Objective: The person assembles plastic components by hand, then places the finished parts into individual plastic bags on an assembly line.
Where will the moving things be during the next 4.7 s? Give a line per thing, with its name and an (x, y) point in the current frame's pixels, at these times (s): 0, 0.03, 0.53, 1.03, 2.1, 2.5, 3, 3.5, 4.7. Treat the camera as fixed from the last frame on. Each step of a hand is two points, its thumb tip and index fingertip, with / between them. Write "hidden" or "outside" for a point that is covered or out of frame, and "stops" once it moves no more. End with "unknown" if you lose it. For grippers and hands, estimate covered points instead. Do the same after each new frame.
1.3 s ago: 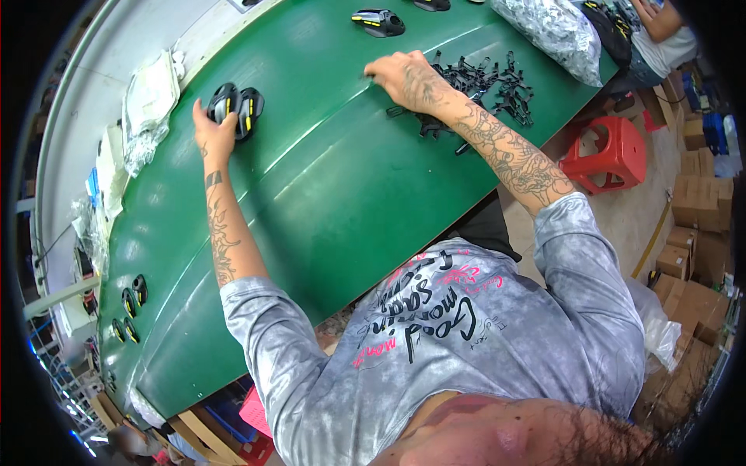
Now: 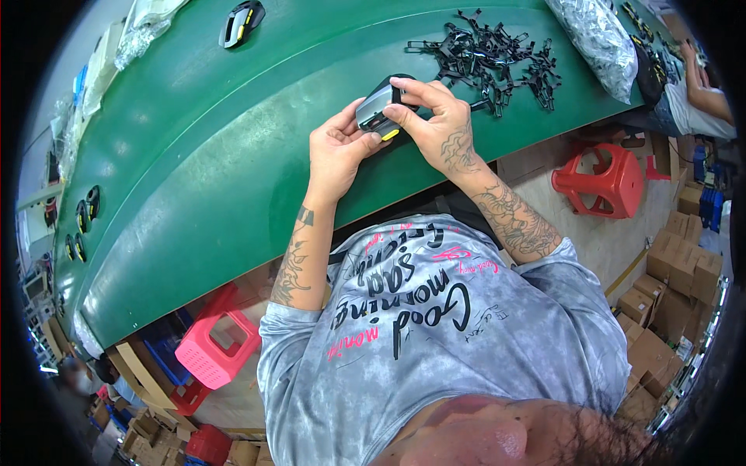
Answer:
black and gray mouse shell with yellow buttons: (382, 107) (381, 107) (380, 97) (382, 100) (369, 96) (237, 17) stops
black and gray mouse shell with yellow buttons: (241, 23) (241, 23) (241, 23) (241, 23) (241, 23) (230, 25) (308, 54) (381, 86) (380, 84)
small black plastic insert: (422, 47) (422, 47) (422, 47) (422, 47) (422, 47) (422, 47) (428, 49) (378, 92) hidden
left hand: (376, 134)/(366, 101) (376, 134)/(366, 101) (367, 126)/(355, 97) (358, 123)/(350, 102) (356, 119)/(339, 96) (259, 26)/(207, 32) (308, 76)/(275, 47) (369, 105)/(358, 74) (364, 97)/(360, 78)
right hand: (389, 110)/(394, 81) (388, 110)/(394, 79) (384, 114)/(423, 54) (380, 117)/(402, 74) (380, 86)/(380, 59) (407, 129)/(407, 115) (437, 53)/(439, 38) (404, 80)/(410, 76) (371, 100)/(399, 51)

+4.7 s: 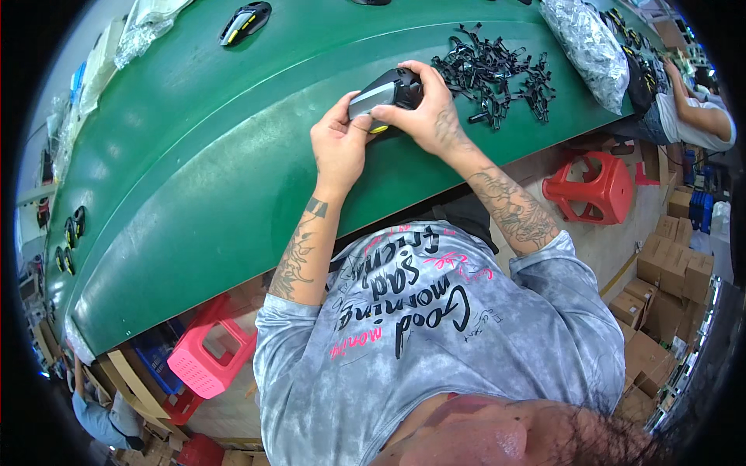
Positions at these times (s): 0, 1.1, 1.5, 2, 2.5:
black and gray mouse shell with yellow buttons: (385, 99) (374, 101) (269, 20) (257, 27) (257, 27)
black and gray mouse shell with yellow buttons: outside outside outside (339, 2) (341, 19)
left hand: (367, 112)/(362, 91) (374, 122)/(347, 83) (322, 21)/(277, 13) outside (351, 49)/(328, 14)
right hand: (374, 114)/(403, 65) (396, 75)/(398, 63) (481, 108)/(481, 93) (516, 122)/(515, 114) (489, 66)/(482, 55)

